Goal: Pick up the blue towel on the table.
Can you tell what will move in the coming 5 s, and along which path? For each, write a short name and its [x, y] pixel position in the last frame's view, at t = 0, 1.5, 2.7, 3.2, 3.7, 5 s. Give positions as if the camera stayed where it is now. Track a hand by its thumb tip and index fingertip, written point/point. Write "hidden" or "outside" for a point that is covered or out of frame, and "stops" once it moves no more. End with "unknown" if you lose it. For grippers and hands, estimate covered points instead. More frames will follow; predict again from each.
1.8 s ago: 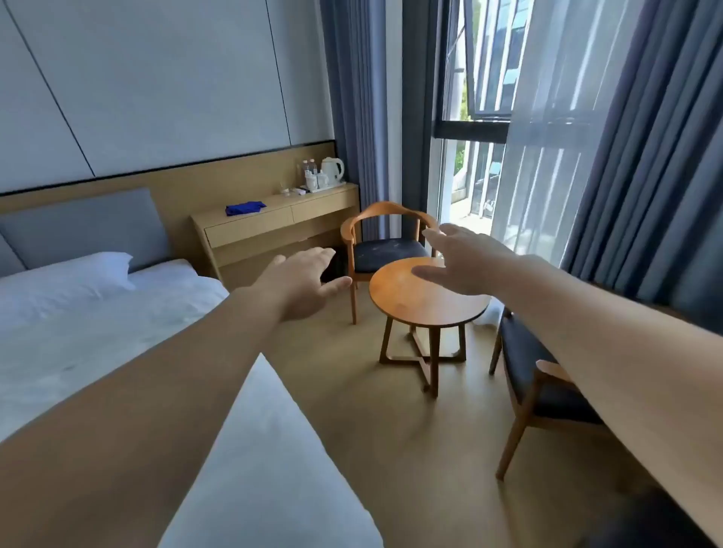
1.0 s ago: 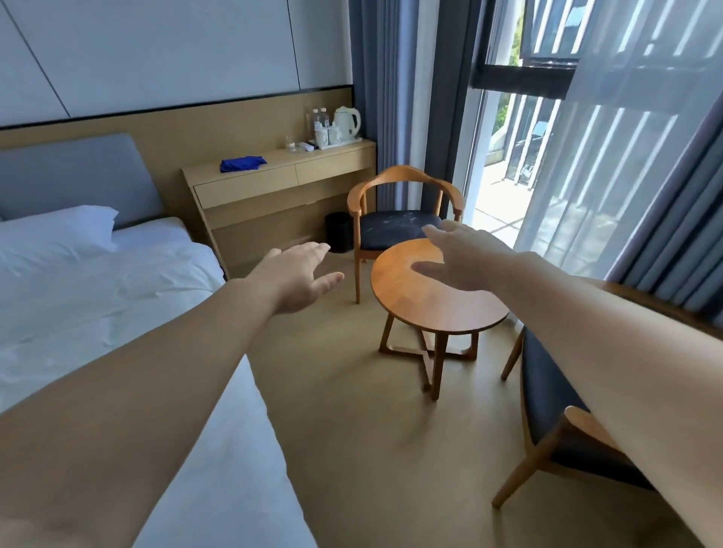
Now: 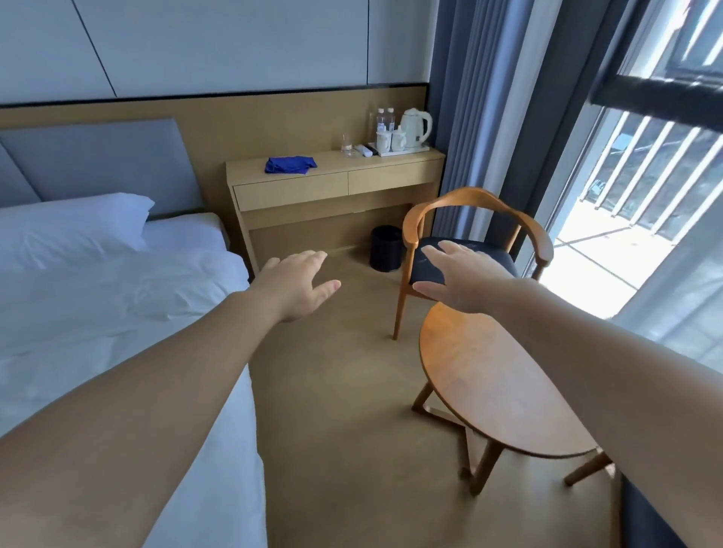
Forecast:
left hand: [336, 279]/[322, 247] [312, 172]/[301, 163] [272, 147]/[266, 141] [279, 148]/[272, 143] [274, 150]/[268, 147] [279, 149]/[282, 143]
right hand: [412, 282]/[420, 247] [350, 173]/[351, 158] [302, 145]/[305, 135] [304, 145]/[305, 139] [296, 151]/[298, 146] [291, 148]/[293, 148]

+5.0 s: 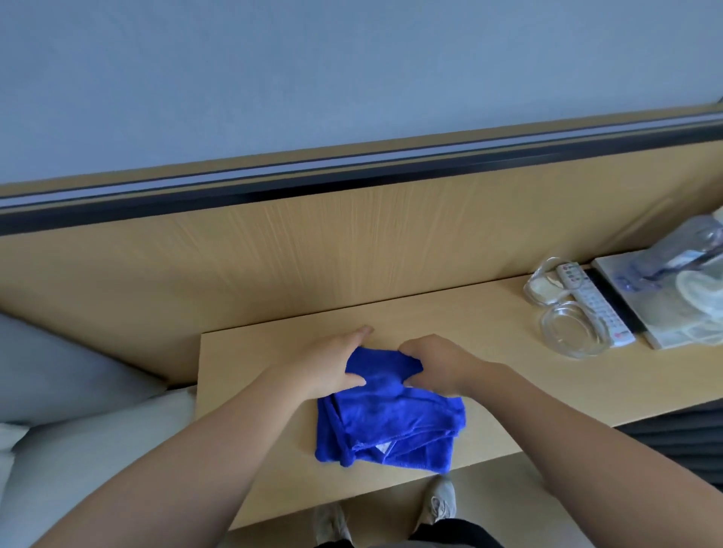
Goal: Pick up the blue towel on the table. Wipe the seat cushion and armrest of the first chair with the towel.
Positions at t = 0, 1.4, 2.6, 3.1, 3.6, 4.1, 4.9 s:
blue towel: [387, 409] outside outside outside outside outside outside
left hand: [365, 377]/[372, 327] outside outside outside outside stops
right hand: [407, 379]/[413, 373] outside outside outside outside outside outside

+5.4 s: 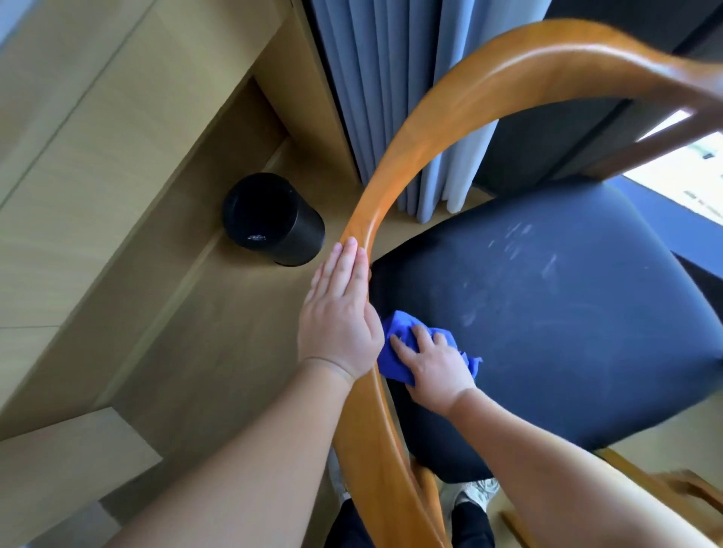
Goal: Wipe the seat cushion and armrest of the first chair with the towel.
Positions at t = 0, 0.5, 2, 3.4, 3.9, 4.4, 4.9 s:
blue towel: [416, 345] [415, 344] [484, 260] [432, 362] [483, 480] [513, 359] [528, 459]
left hand: [361, 294]/[359, 251] [364, 293]/[358, 249] [393, 322]/[394, 327] [389, 378]/[379, 396] [405, 392]/[383, 405] stops
right hand: [417, 399]/[399, 353] [434, 379]/[405, 337] [490, 293]/[490, 247] [420, 390]/[406, 348] [498, 541]/[467, 482] [517, 394]/[506, 349] [530, 503]/[532, 452]

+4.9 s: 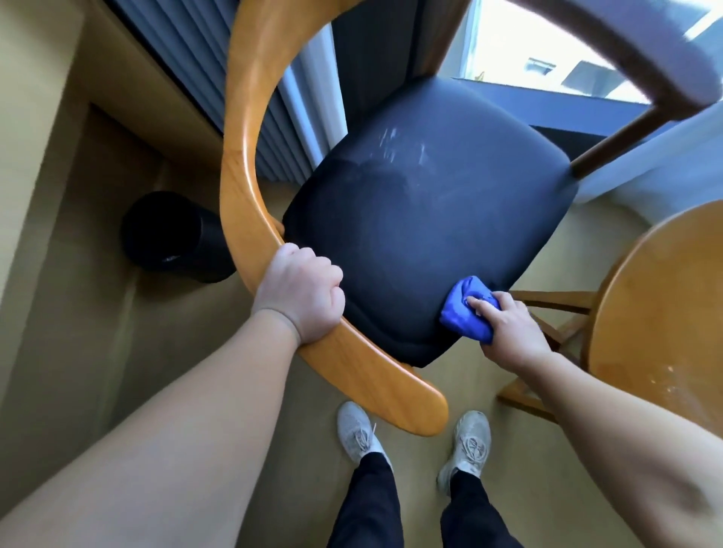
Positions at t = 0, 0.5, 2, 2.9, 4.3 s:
blue towel: [469, 308] [462, 273] [353, 160] [359, 143] [391, 149]
left hand: [333, 280]/[318, 298] [298, 212]/[290, 227] outside outside outside
right hand: [484, 339]/[470, 302] [470, 309]/[464, 266] [333, 186]/[342, 153] [358, 160]/[349, 136] [363, 164]/[388, 140]

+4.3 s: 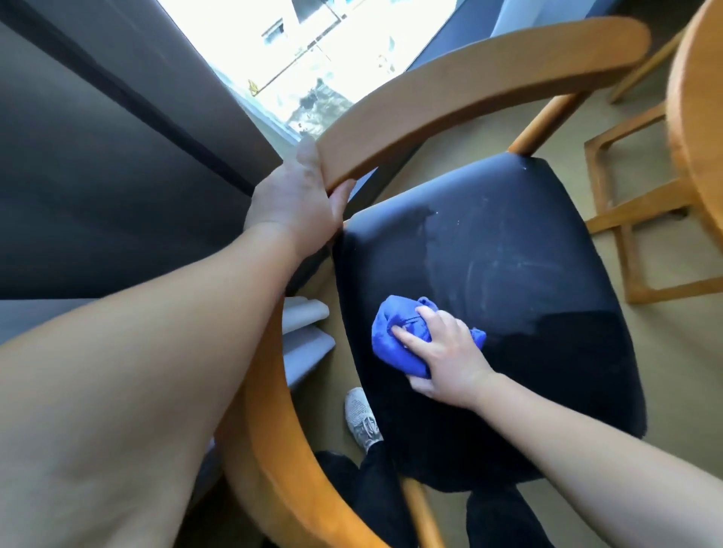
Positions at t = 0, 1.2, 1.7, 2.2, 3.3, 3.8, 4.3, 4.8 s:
blue towel: [409, 333] [619, 282] [465, 261] [423, 285] [532, 215] [407, 246] [542, 202] [447, 197]
left hand: [349, 175]/[315, 155] [383, 148]/[341, 113] [382, 151]/[338, 139] [385, 152]/[341, 137] [383, 148]/[339, 123] [383, 149]/[343, 110] stops
right hand: [412, 375]/[397, 329] [615, 306]/[631, 265] [457, 303]/[453, 258] [430, 319]/[413, 288] [518, 242]/[532, 209] [413, 288]/[397, 255] [535, 239]/[540, 200] [447, 239]/[447, 200]

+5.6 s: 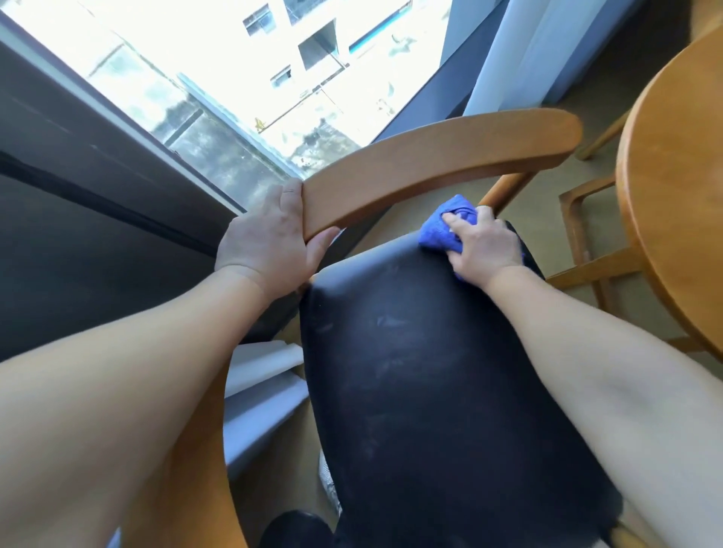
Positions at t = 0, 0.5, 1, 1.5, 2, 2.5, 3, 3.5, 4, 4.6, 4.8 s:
blue towel: [450, 225] [531, 252] [356, 388] [477, 291] [423, 372] [383, 530] hidden hidden hidden outside outside
left hand: [333, 221]/[296, 181] [332, 220]/[293, 179] [332, 219]/[293, 178] [333, 219]/[295, 174] [331, 231]/[297, 178] outside/[212, 518] unknown
right hand: [450, 247]/[447, 212] [519, 254]/[545, 226] [357, 436]/[339, 392] [468, 319]/[478, 280] [412, 413]/[410, 373] outside/[359, 522] unknown

